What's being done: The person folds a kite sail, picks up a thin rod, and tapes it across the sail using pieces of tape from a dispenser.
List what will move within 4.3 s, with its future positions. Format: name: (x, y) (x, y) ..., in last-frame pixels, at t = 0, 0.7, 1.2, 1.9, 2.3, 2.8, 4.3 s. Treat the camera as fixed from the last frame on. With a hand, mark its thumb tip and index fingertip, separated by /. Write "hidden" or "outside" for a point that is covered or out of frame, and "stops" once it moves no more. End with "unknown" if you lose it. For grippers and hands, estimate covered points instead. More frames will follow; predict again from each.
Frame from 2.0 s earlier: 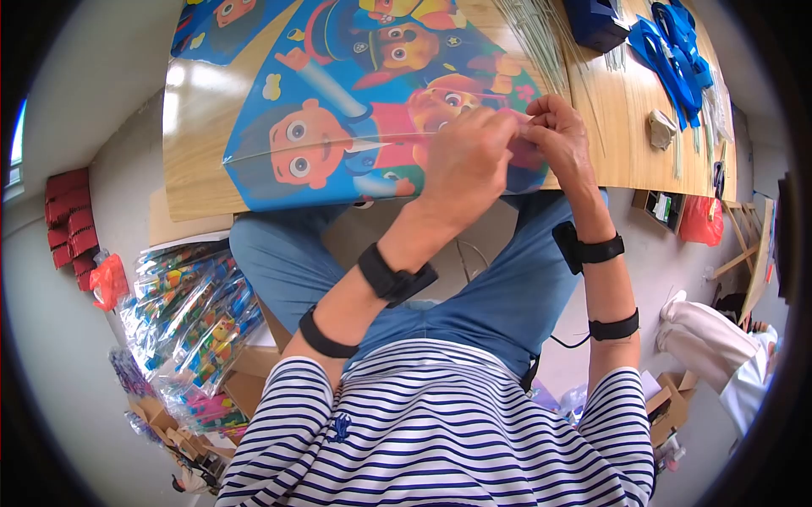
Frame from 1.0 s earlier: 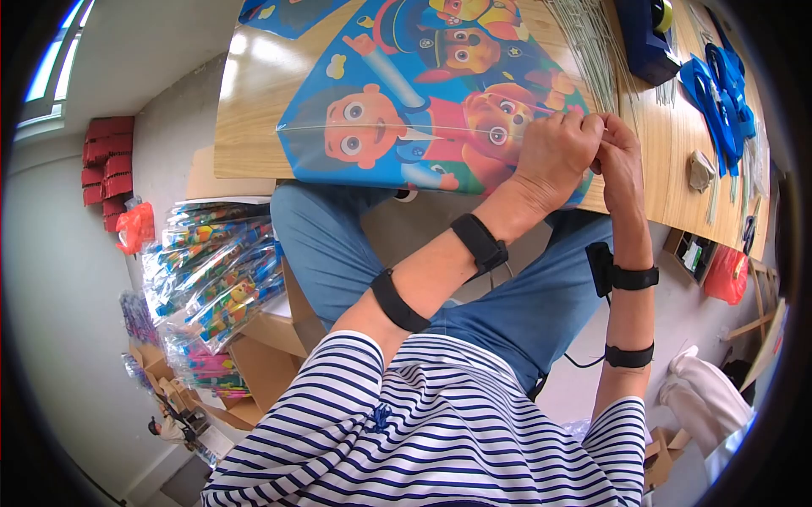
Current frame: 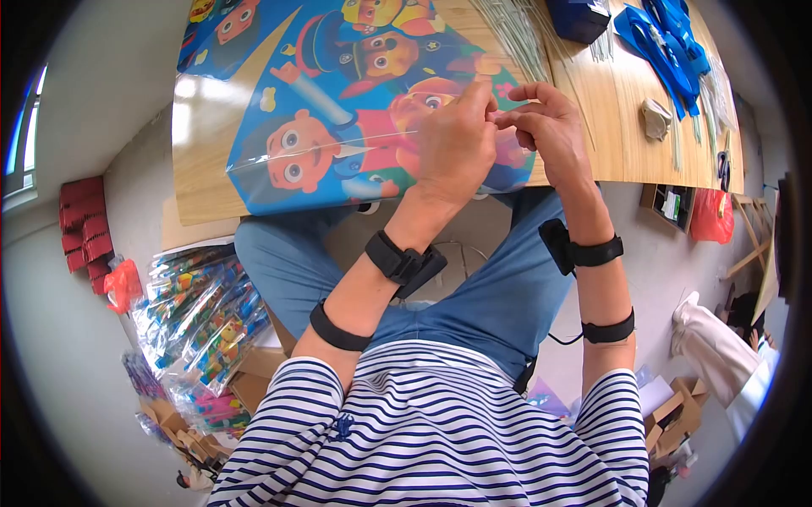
left hand: (487, 117)/(488, 110) (485, 114)/(487, 110) (480, 114)/(478, 104) (470, 110)/(459, 100) (469, 111)/(457, 99) (460, 117)/(450, 95) (412, 116)/(411, 93)
right hand: (513, 115)/(511, 96) (506, 113)/(510, 91) (506, 120)/(508, 88) (512, 121)/(507, 92) (505, 119)/(499, 94) (497, 119)/(494, 112) (480, 126)/(477, 124)

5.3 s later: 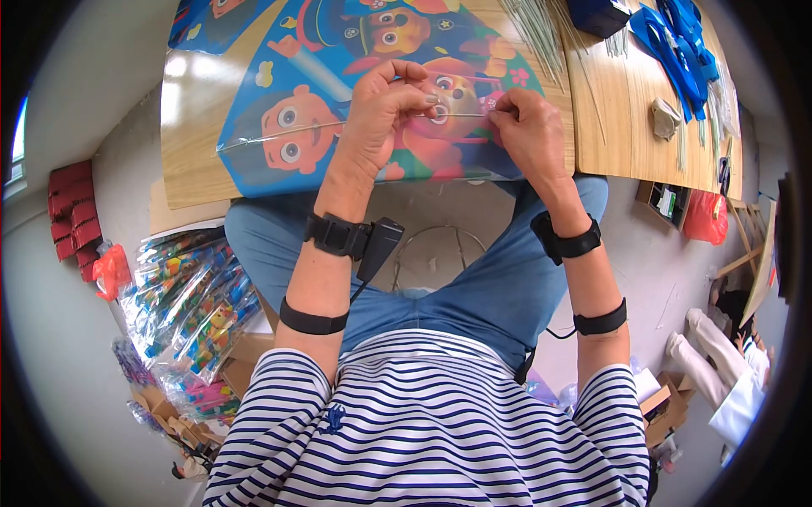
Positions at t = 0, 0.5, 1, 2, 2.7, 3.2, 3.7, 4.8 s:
strip of clear tape: (369, 115) (368, 116) (369, 112) (373, 108) (364, 111) (358, 114) (349, 116) (348, 86)
left hand: (426, 96)/(424, 74) (426, 96)/(423, 73) (393, 104)/(390, 80) (369, 101)/(362, 80) (295, 105)/(289, 90) (272, 119)/(269, 103) (202, 139)/(202, 123) (329, 61)/(331, 35)

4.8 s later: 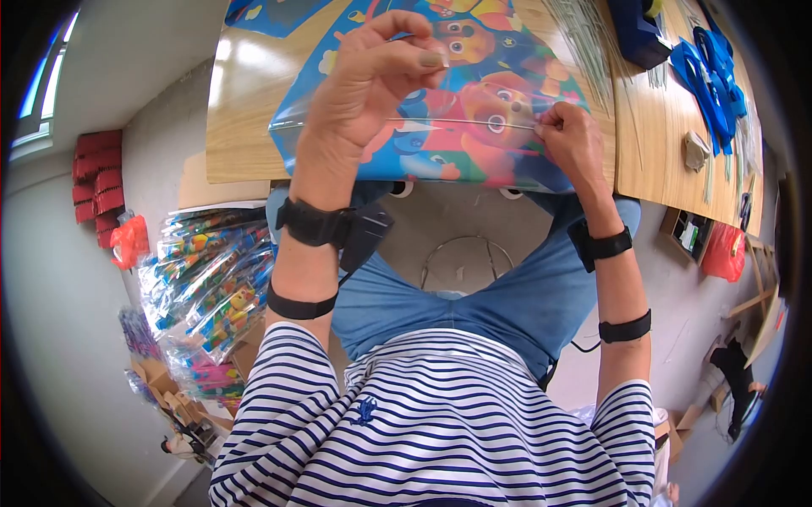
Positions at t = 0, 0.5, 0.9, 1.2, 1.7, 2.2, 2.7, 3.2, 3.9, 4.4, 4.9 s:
strip of clear tape: (422, 84) (433, 113) (435, 112) (433, 111) (433, 112) stops
left hand: (425, 55)/(426, 32) (549, 94)/(543, 77) (572, 107)/(563, 86) (569, 107)/(559, 85) (569, 103)/(562, 89) (566, 109)/(559, 93) (550, 103)/(542, 85) (554, 111)/(549, 91) (553, 116)/(546, 97) (542, 99)/(545, 98) (540, 96)/(546, 98)
right hand: (540, 128)/(547, 128) (543, 127)/(549, 129) (547, 126)/(547, 124) (547, 126)/(548, 126) (546, 122)/(548, 123) (542, 117)/(550, 120) (543, 120)/(551, 125) (544, 119)/(551, 125) (542, 121)/(554, 127) (545, 122)/(552, 127) (558, 134)/(554, 121)

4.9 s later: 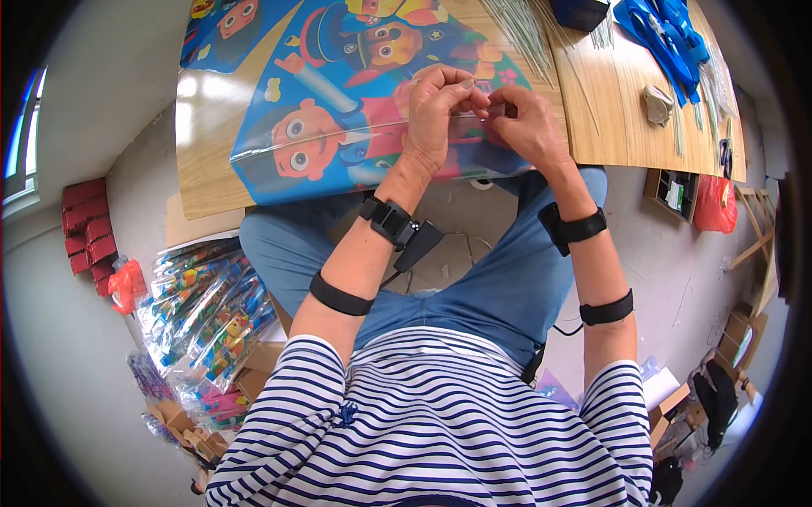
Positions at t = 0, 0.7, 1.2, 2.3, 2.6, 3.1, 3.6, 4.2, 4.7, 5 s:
left hand: (465, 82)/(473, 82) (465, 81)/(472, 80) (377, 87)/(370, 64) (347, 132)/(315, 98) (340, 131)/(311, 99) (333, 183)/(306, 140) (335, 185)/(307, 140) (332, 185)/(301, 142) (317, 178)/(293, 136) (273, 186)/(247, 149)
right hand: (496, 115)/(491, 104) (502, 109)/(502, 102) (499, 111)/(501, 103) (497, 110)/(506, 105) (521, 108)/(531, 101) (340, 190)/(347, 129) (373, 180)/(390, 119) (498, 135)/(529, 97) (328, 175)/(316, 124) (334, 183)/(322, 125)

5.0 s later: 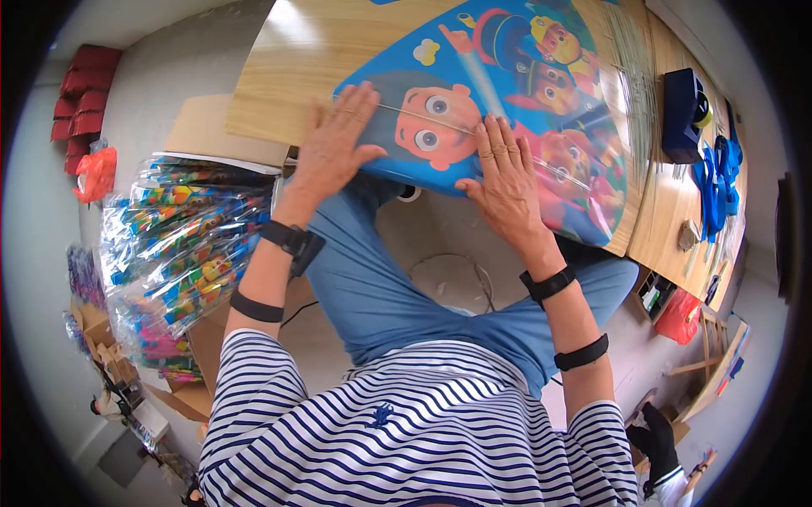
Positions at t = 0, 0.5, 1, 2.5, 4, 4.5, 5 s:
strip of clear tape: (482, 138) (482, 138) (482, 138) (478, 136) (471, 140) (465, 138) (463, 136)
left hand: (383, 150)/(374, 94) (443, 176)/(450, 129) (453, 176)/(466, 132) (401, 110)/(402, 106) (524, 155)/(523, 144) (611, 197)/(606, 187) (613, 197)/(609, 186)
right hand: (459, 184)/(483, 125) (460, 181)/(483, 125) (538, 213)/(574, 169) (466, 126)/(464, 123) (629, 209)/(632, 206) (620, 204)/(626, 201) (625, 206)/(625, 202)

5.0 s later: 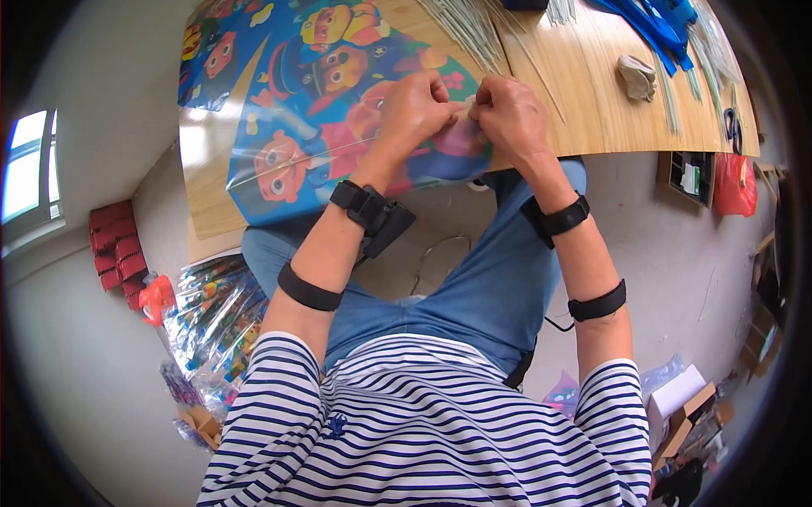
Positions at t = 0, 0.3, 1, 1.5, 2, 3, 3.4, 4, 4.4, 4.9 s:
left hand: (457, 110)/(441, 104) (450, 113)/(439, 104) (451, 119)/(441, 106) (444, 110)/(439, 101) (446, 112)/(442, 106) (451, 105)/(439, 85) (444, 105)/(435, 94) (447, 116)/(436, 105) (456, 106)/(449, 94) (436, 111)/(425, 98)

